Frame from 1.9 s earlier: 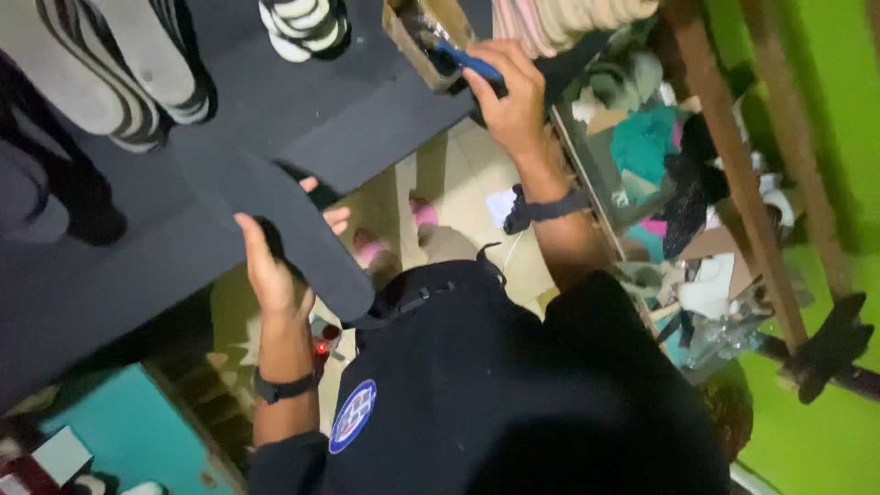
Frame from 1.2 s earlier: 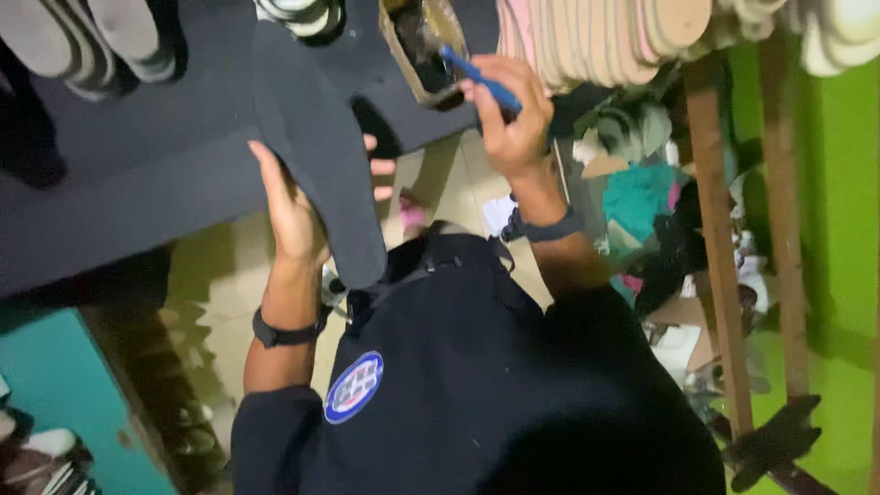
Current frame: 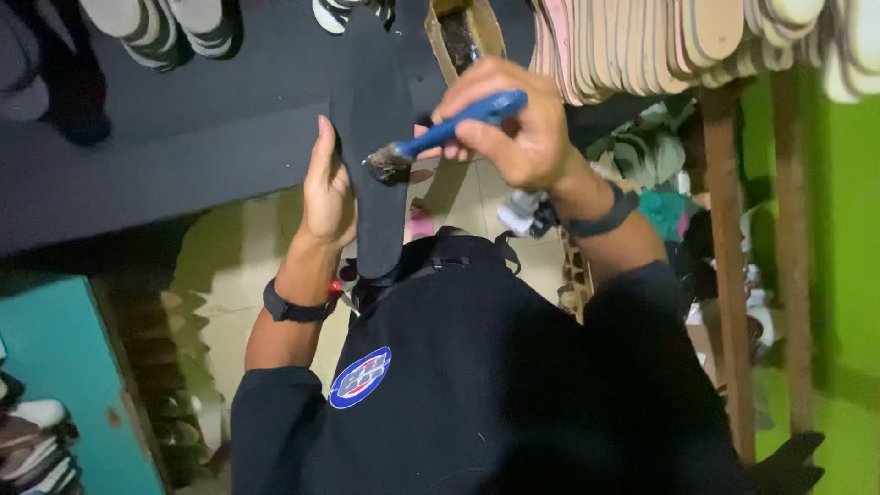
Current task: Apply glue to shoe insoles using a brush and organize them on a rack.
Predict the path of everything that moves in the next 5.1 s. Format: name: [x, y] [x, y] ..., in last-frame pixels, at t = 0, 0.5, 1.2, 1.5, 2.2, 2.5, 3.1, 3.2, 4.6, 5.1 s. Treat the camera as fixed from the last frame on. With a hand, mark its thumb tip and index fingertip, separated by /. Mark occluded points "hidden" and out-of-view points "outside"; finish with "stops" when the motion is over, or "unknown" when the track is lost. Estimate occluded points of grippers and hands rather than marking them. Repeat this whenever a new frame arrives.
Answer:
black insole: [374, 138] [338, 156] [355, 155] [349, 150] [383, 162] [389, 161] [379, 168] [387, 172] [385, 149] [403, 149]
blue-handled glue brush: [447, 131] [355, 128] [446, 76] [401, 196] [447, 141] [461, 171] [433, 200] [464, 143] [436, 194] [483, 106]
left hand: [317, 119]/[409, 116] [281, 133]/[367, 127] [292, 132]/[388, 129] [282, 121]/[390, 123] [332, 138]/[408, 132] [330, 148]/[422, 155] [321, 157]/[407, 151] [331, 162]/[408, 145] [330, 142]/[404, 124] [349, 137]/[425, 127]
right hand: [467, 112]/[455, 107] [363, 158]/[364, 134] [467, 85]/[458, 55] [401, 230]/[408, 220] [444, 175]/[450, 160] [475, 181]/[469, 167] [446, 218]/[443, 198] [484, 143]/[478, 127] [430, 230]/[439, 214] [501, 98]/[486, 86]

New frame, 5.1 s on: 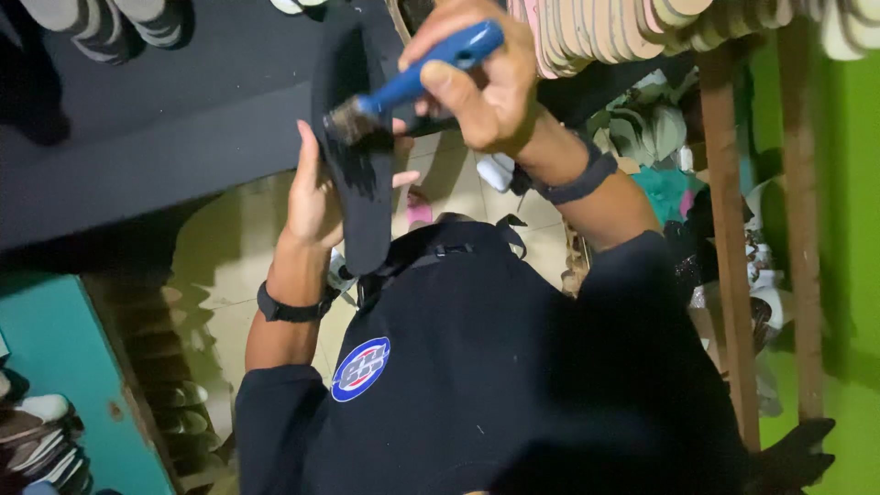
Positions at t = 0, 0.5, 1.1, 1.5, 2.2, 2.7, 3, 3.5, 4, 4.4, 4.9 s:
black insole: [355, 135] [308, 128] [248, 127] [167, 124] [153, 132] [147, 132] [145, 135] [135, 133] [103, 135] [126, 153] [104, 148]
blue-handled glue brush: [415, 81] [357, 157] [277, 51] [222, 234] [139, 144] [195, 191] [117, 155] [184, 204] [178, 296] [171, 182] [189, 298]
left hand: [293, 124]/[379, 110] [234, 121]/[335, 94] [162, 114]/[292, 100] [64, 113]/[207, 87] [82, 141]/[205, 120] [79, 130]/[210, 132] [84, 131]/[203, 134] [61, 134]/[178, 111] [15, 138]/[129, 89] [48, 157]/[187, 131] [23, 157]/[124, 102]
right hand: [433, 71]/[419, 59] [362, 192]/[363, 180] [295, 50]/[285, 21] [231, 258]/[221, 240] [156, 192]/[150, 158] [210, 186]/[203, 164] [145, 207]/[133, 176] [201, 204]/[196, 181] [191, 330]/[179, 312] [186, 185]/[183, 156] [202, 327]/[190, 310]

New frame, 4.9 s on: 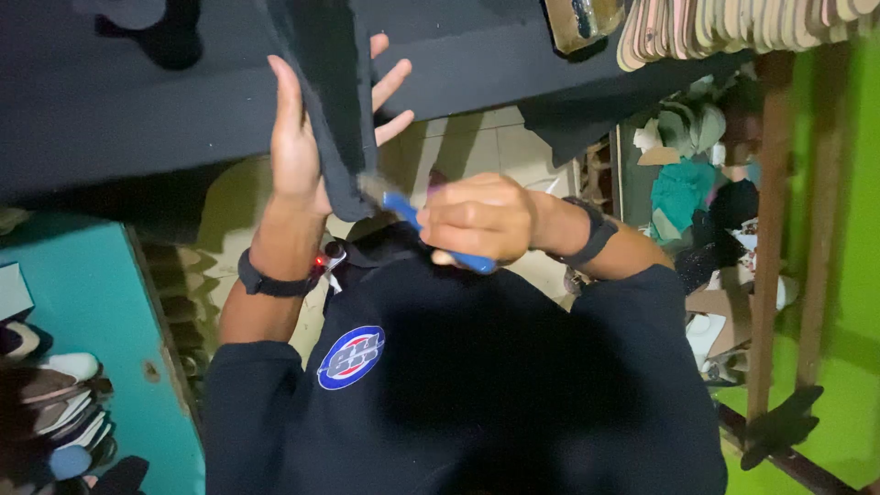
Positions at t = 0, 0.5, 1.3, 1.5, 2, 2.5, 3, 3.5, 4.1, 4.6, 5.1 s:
black insole: [330, 71] [367, 86] [385, 83] [391, 86] [367, 75] [349, 71] [375, 77] [333, 67] [414, 95] [407, 87] [418, 88]
blue-handled glue brush: [426, 224] [489, 56] [489, 116] [464, 94] [443, 187] [404, 225] [475, 136] [450, 215] [552, 59] [522, 139] [483, 145]
left hand: [264, 70]/[354, 27] [311, 80]/[399, 60] [330, 77]/[418, 60] [343, 82]/[423, 70] [314, 71]/[395, 54] [299, 72]/[369, 46] [319, 75]/[407, 47] [260, 57]/[348, 20] [365, 105]/[438, 89] [358, 101]/[419, 97] [388, 100]/[418, 70]
right hand: [432, 254]/[432, 235] [516, 60]/[512, 30] [509, 122]/[501, 95] [466, 148]/[479, 115] [459, 194]/[452, 173] [408, 264]/[412, 243] [497, 132]/[486, 110] [462, 231]/[459, 211] [548, 99]/[571, 53] [524, 160]/[533, 134] [469, 195]/[492, 169]

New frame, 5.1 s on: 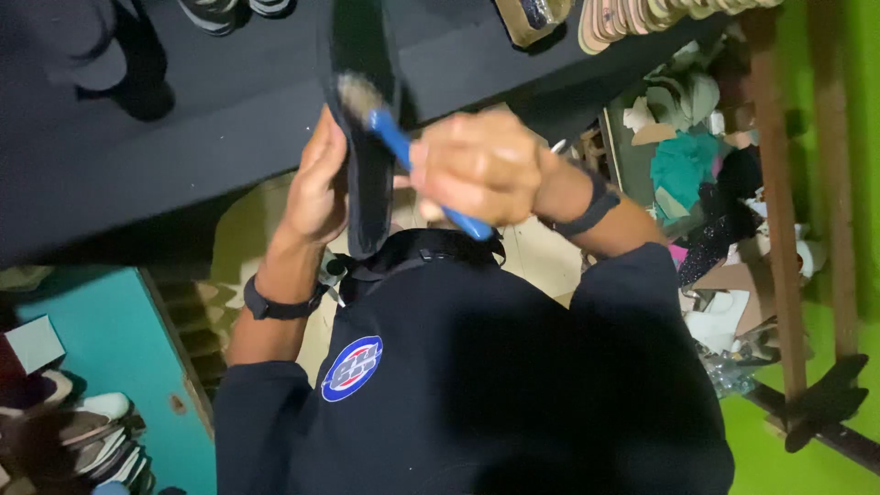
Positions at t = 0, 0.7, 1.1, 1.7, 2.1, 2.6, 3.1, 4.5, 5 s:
black insole: [364, 107] [360, 101] [353, 105] [332, 87] [313, 70] [321, 88] [330, 83] [511, 66] [465, 61]
blue-handled glue brush: [413, 155] [394, 127] outside [415, 128] [388, 210] [426, 90] [411, 166] [602, 169] [569, 113]
left hand: [335, 123]/[364, 90] [325, 127]/[356, 100] [313, 131]/[352, 96] [296, 106]/[327, 70] [265, 71]/[295, 35] [265, 82]/[343, 69] [276, 82]/[343, 48] [465, 44]/[512, 40] [410, 46]/[477, 27]
right hand: [411, 205]/[423, 177] [387, 164]/[404, 151] outside [420, 160]/[428, 131] [396, 239]/[395, 219] [441, 115]/[443, 79] [422, 167]/[419, 151] [618, 212]/[624, 183] [596, 146]/[588, 115]

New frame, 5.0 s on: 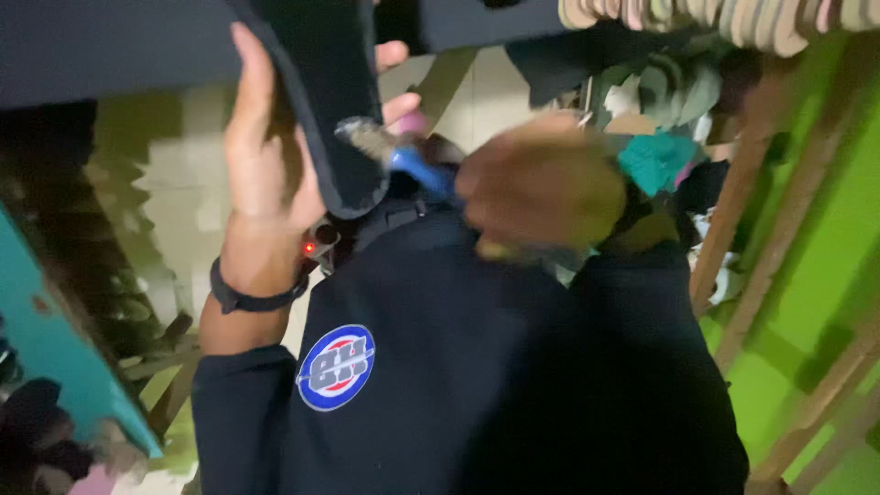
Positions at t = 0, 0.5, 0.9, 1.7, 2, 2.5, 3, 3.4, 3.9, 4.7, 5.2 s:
black insole: [325, 62] [151, 34] outside outside [245, 15] [613, 265] [683, 413] [674, 385] [677, 363] [679, 362] [681, 382]
blue-handled glue brush: [447, 186] [343, 190] [264, 150] outside outside hidden hidden hidden hidden hidden hidden
left hand: [222, 25]/[352, 8] outside outside outside [155, 7]/[279, 12] [599, 288]/[604, 274] [695, 427]/[685, 417] [689, 391]/[672, 390] [664, 337]/[667, 330] [668, 348]/[659, 330] [675, 376]/[675, 365]
right hand: [469, 237]/[468, 199] [318, 235]/[337, 190] [239, 204]/[268, 169] outside [460, 61]/outside [588, 361]/[606, 358] [605, 434]/[630, 432] [633, 425]/[653, 424] [648, 402]/[665, 409] [646, 388]/[668, 405] [649, 398]/[669, 414]

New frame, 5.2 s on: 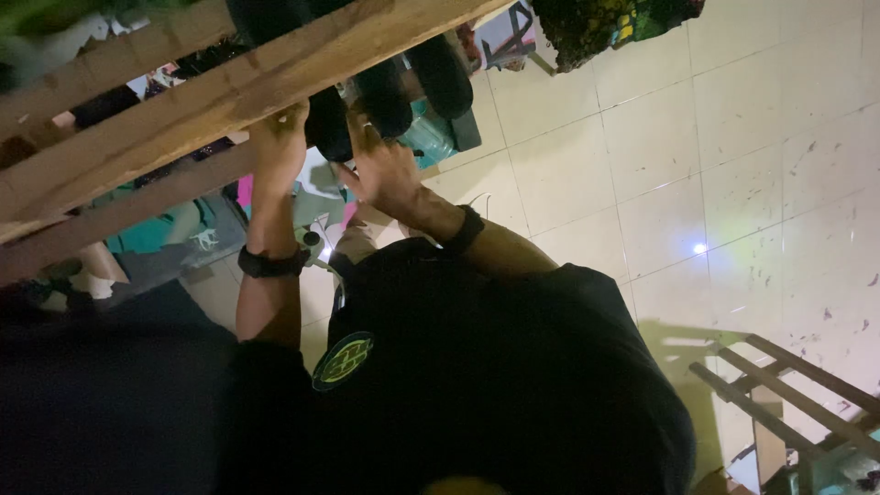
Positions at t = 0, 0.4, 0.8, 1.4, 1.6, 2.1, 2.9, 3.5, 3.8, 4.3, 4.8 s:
left hand: [302, 100]/[294, 92] [309, 99]/[303, 91] [312, 104]/[305, 107] [282, 145]/[262, 117] [225, 223]/[221, 199] outside outside outside outside outside outside
right hand: [334, 167]/[356, 103] [339, 163]/[361, 101] [349, 163]/[363, 103] [351, 178]/[352, 133] [352, 200]/[345, 165] [219, 380]/[199, 368] outside outside outside outside outside

